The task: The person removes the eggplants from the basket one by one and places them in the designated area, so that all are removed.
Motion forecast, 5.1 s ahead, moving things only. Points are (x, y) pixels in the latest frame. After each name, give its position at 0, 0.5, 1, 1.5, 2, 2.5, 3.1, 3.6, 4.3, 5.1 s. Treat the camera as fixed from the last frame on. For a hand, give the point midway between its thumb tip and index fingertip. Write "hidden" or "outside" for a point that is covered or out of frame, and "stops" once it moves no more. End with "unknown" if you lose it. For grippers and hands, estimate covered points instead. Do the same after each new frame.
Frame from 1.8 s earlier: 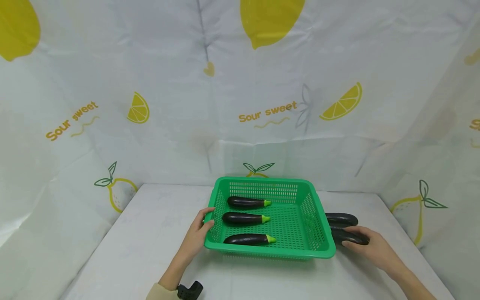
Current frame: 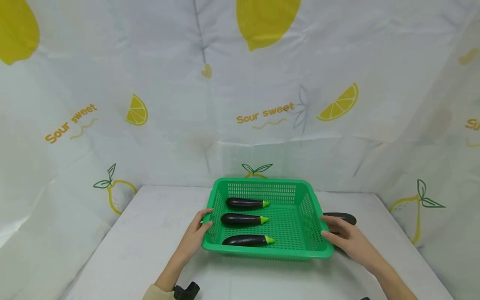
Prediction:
dark purple eggplant with green stem: (247, 240) (247, 240) (247, 240) (247, 240) (247, 240) (247, 240) (252, 240) (251, 240) (251, 229) (237, 217)
left hand: (217, 216) (217, 216) (214, 212) (225, 208) (249, 218) (256, 228) (259, 240) (258, 237) (254, 226) (237, 214)

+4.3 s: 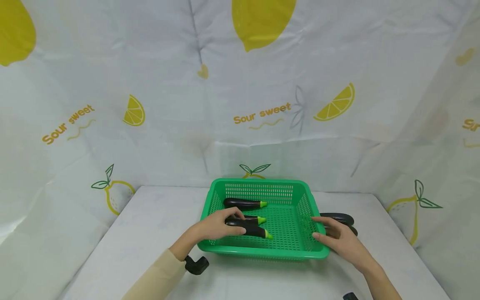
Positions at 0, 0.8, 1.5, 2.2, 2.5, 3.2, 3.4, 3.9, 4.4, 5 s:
dark purple eggplant with green stem: (247, 229) (233, 217) (208, 200) (185, 187) (179, 186) (177, 197) (180, 200) (189, 205) (194, 206) (195, 208)
left hand: (250, 227) (234, 214) (206, 198) (182, 184) (174, 184) (172, 192) (177, 195) (187, 202) (192, 204) (191, 205)

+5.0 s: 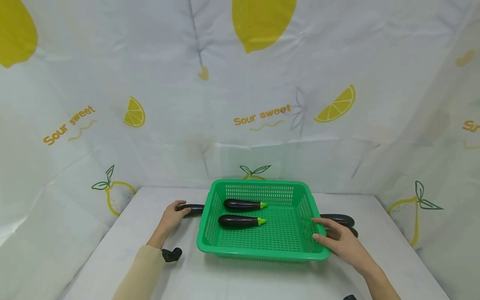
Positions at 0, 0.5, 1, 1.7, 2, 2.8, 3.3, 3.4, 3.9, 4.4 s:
left hand: (192, 206) (187, 207) (185, 198) (210, 192) (225, 197) (247, 216) (248, 221) stops

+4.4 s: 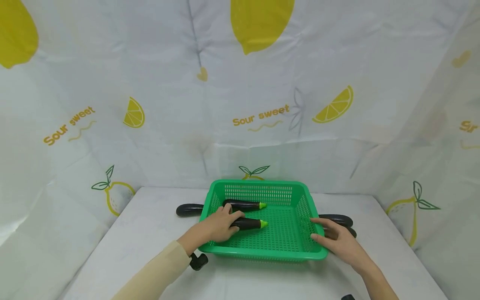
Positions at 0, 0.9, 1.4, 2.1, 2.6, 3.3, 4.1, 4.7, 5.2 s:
dark purple eggplant with green stem: (245, 223) (226, 215) (202, 206) (179, 202) (176, 210) (188, 219) stops
left hand: (247, 223) (224, 215) (200, 207) (176, 204) (173, 212) (189, 221) (195, 221) (197, 206) (213, 193)

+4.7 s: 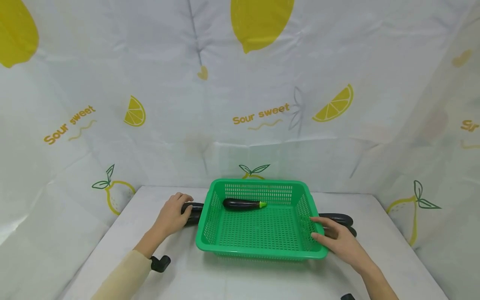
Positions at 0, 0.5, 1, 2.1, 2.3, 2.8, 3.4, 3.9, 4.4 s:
left hand: (197, 205) (213, 192) (233, 186) (252, 194) (254, 198) (253, 206) (252, 204) (255, 199) (248, 197)

